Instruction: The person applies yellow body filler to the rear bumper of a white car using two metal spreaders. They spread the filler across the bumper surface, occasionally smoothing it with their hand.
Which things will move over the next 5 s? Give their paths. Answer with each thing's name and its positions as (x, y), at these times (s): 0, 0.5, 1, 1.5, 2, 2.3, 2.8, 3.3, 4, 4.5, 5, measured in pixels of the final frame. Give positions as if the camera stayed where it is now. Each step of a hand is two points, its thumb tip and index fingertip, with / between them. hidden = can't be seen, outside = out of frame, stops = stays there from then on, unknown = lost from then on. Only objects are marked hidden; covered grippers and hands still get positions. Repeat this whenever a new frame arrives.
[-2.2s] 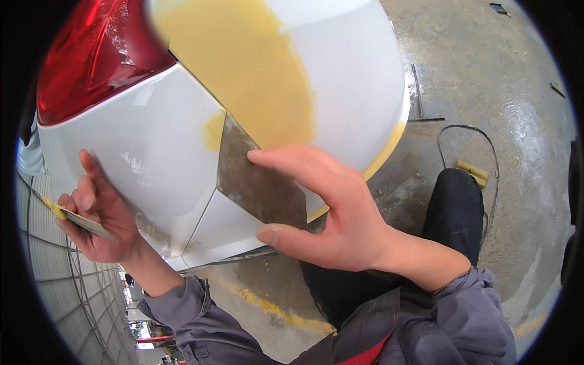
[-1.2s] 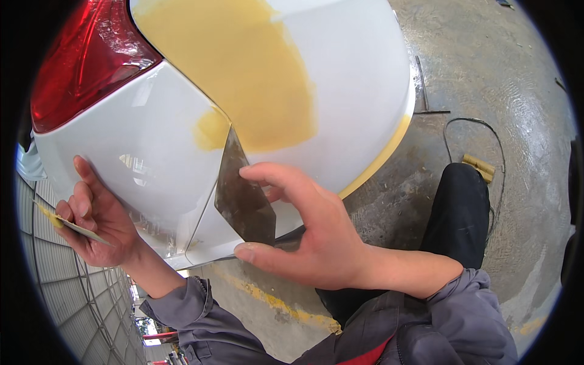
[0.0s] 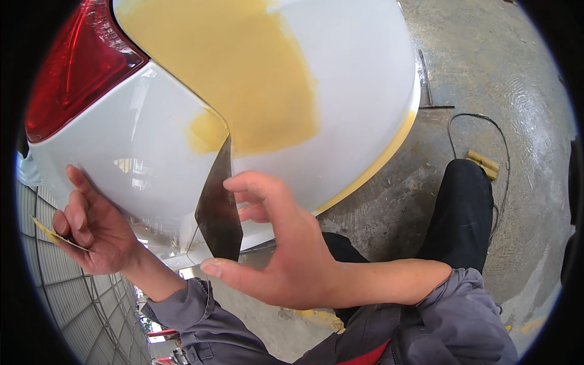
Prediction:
wide metal spreader with yellow filler blob: (60, 237) (58, 237) (73, 238) (271, 260) (271, 300) (250, 263) (271, 244) (326, 251) (337, 307) (316, 293) hidden
dark rectangular metal spreader: (219, 205) (216, 207) (234, 243) (349, 276) (366, 252) (381, 217) (353, 211) (384, 300) (353, 261) (443, 214) outside
left hand: (56, 231)/(66, 231) (58, 229)/(66, 230) (58, 235)/(70, 235) (222, 253)/(250, 233) (259, 280)/(276, 293) (227, 260)/(244, 259) (265, 273)/(250, 227) (299, 253)/(333, 236) (305, 285)/(343, 264) (277, 292)/(328, 261) unknown
right hand: (211, 269)/(232, 178) (208, 270)/(229, 181) (244, 299)/(239, 217) (374, 295)/(349, 256) (377, 242)/(350, 230) (391, 206)/(376, 194) (374, 200)/(357, 186) (394, 293)/(371, 308) (343, 243)/(319, 191) (471, 200)/(479, 159) unknown

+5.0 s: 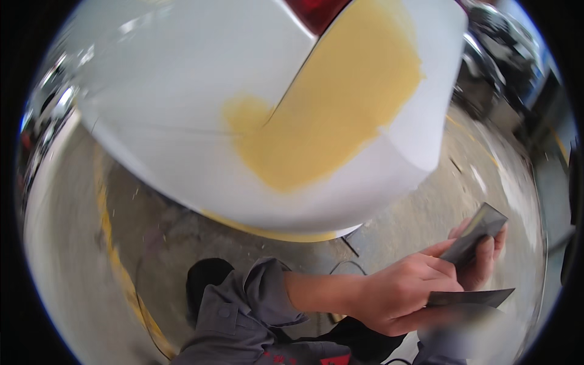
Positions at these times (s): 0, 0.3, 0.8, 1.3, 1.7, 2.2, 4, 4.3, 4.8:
wide metal spreader with yellow filler blob: (470, 298) (526, 218) (370, 268) (196, 211) (195, 210) (203, 201) (205, 196) (203, 198) (203, 201)
dark rectangular metal spreader: (474, 235) (503, 162) (509, 163) (467, 140) (410, 118) (386, 92) (419, 39) (425, 28) (415, 14)
left hand: (447, 320)/(459, 304) (498, 256)/(516, 227) (336, 273)/(367, 245) (169, 229)/(162, 187) (168, 233)/(154, 189) (169, 231)/(156, 189) (168, 226)/(163, 181) (170, 228)/(162, 182) (167, 230)/(156, 186)
right hand: (489, 241)/(487, 215) (492, 186)/(475, 167) (487, 198)/(464, 172) (404, 206)/(389, 187) (414, 176)/(413, 163) (405, 171)/(416, 169) (477, 112)/(475, 53) (487, 92)/(478, 23) (495, 70)/(470, 2)

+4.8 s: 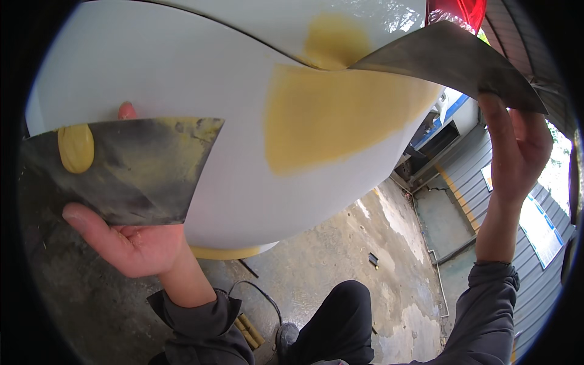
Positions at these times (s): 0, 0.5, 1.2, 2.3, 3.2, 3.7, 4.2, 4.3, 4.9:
wide metal spreader with yellow filler blob: (126, 171) (126, 171) (356, 256) (371, 278) (123, 189) (308, 245) (182, 207) (186, 210) (231, 218)
dark rectangular metal spreader: (454, 62) (455, 59) (454, 181) (421, 194) (364, 119) (375, 232) (356, 131) (348, 125) (405, 79)
left hand: (63, 213)/(65, 125) (62, 210)/(67, 134) (290, 257)/(317, 218) (355, 294)/(360, 239) (69, 204)/(78, 133) (240, 232)/(262, 182) (106, 204)/(142, 155) (107, 204)/(142, 154) (171, 225)/(202, 156)
right hand: (483, 104)/(489, 74) (488, 101)/(495, 73) (462, 218)/(438, 197) (437, 192)/(420, 167) (391, 95)/(376, 87) (398, 197)/(352, 186) (375, 114)/(363, 101) (371, 106)/(363, 94) (425, 55)/(418, 56)

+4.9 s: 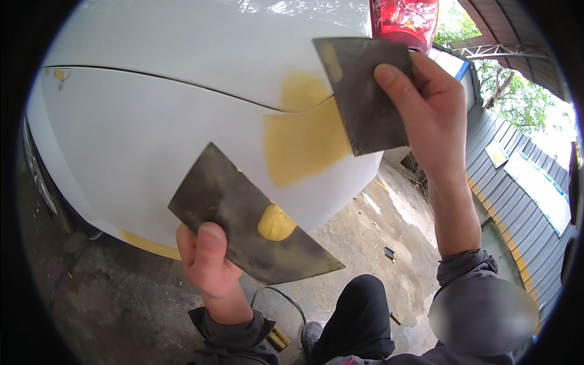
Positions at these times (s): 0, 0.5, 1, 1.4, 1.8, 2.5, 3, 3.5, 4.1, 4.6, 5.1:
wide metal spreader with yellow filler blob: (246, 224) (279, 245) (308, 250) (375, 246) (375, 242) (389, 247) (379, 275) (349, 269) (333, 264) (247, 267) (213, 273)
dark rectangular metal spreader: (367, 94) (377, 222) (380, 219) (399, 226) (430, 253) (419, 223) (395, 188) (381, 164) (362, 169) (328, 180) (310, 190)
left hand: (204, 233)/(218, 181) (242, 246)/(264, 196) (300, 272)/(273, 224) (377, 254)/(384, 223) (353, 226)/(370, 232) (372, 230)/(385, 226) (366, 284)/(371, 232) (334, 285)/(347, 216) (280, 278)/(336, 261) (193, 254)/(246, 257) (162, 255)/(203, 250)
right hand: (380, 70)/(376, 70) (381, 201)/(360, 196) (399, 219)/(384, 204) (409, 229)/(402, 210) (431, 262)/(434, 260) (423, 225)/(413, 221) (415, 162)/(392, 157) (403, 129)/(381, 132) (387, 133)/(371, 162) (375, 138)/(354, 156) (365, 143)/(340, 187)

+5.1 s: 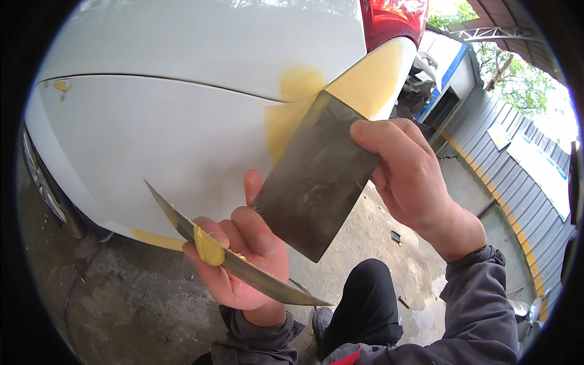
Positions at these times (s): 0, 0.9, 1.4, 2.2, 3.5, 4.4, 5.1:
wide metal spreader with yellow filler blob: (228, 258) (170, 302) (127, 301) (334, 248) (153, 280) (156, 289) (157, 292)
dark rectangular metal spreader: (315, 175) (284, 197) (297, 226) (366, 210) (183, 236) (177, 237) (174, 237)
left hand: (178, 246)/(219, 237) (196, 293)/(169, 273) (138, 284)/(129, 266) (296, 256)/(307, 210) (138, 276)/(147, 268) (132, 281)/(145, 274) (121, 275)/(149, 277)
right hand: (364, 129)/(343, 171) (339, 139)/(333, 182) (335, 194)/(333, 221) (372, 201)/(366, 200) (307, 153)/(296, 110) (309, 154)/(298, 114) (303, 148)/(290, 109)

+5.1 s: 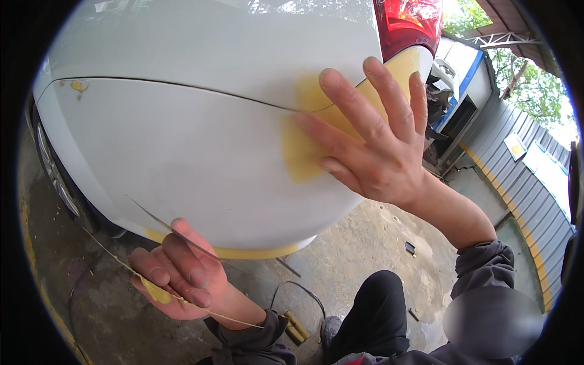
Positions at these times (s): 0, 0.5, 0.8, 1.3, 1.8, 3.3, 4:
wide metal spreader with yellow filler blob: (166, 290) (301, 262) (368, 263) (398, 259) (402, 252) (406, 247) (447, 265)
dark rectangular metal spreader: (187, 239) (283, 291) (341, 310) (376, 294) hidden (427, 230) (479, 229)
left hand: (131, 271)/(159, 275) (268, 260)/(289, 229) (353, 260)/(364, 244) (390, 257)/(387, 255) (401, 252)/(382, 260) (393, 237)/(410, 261) (444, 267)/(445, 263)
right hand: (319, 157)/(307, 118) (450, 227)/(391, 227) (443, 230)/(389, 223) (431, 236)/(389, 227) (393, 239)/(377, 235) (439, 224)/(432, 218) (480, 232)/(481, 222)

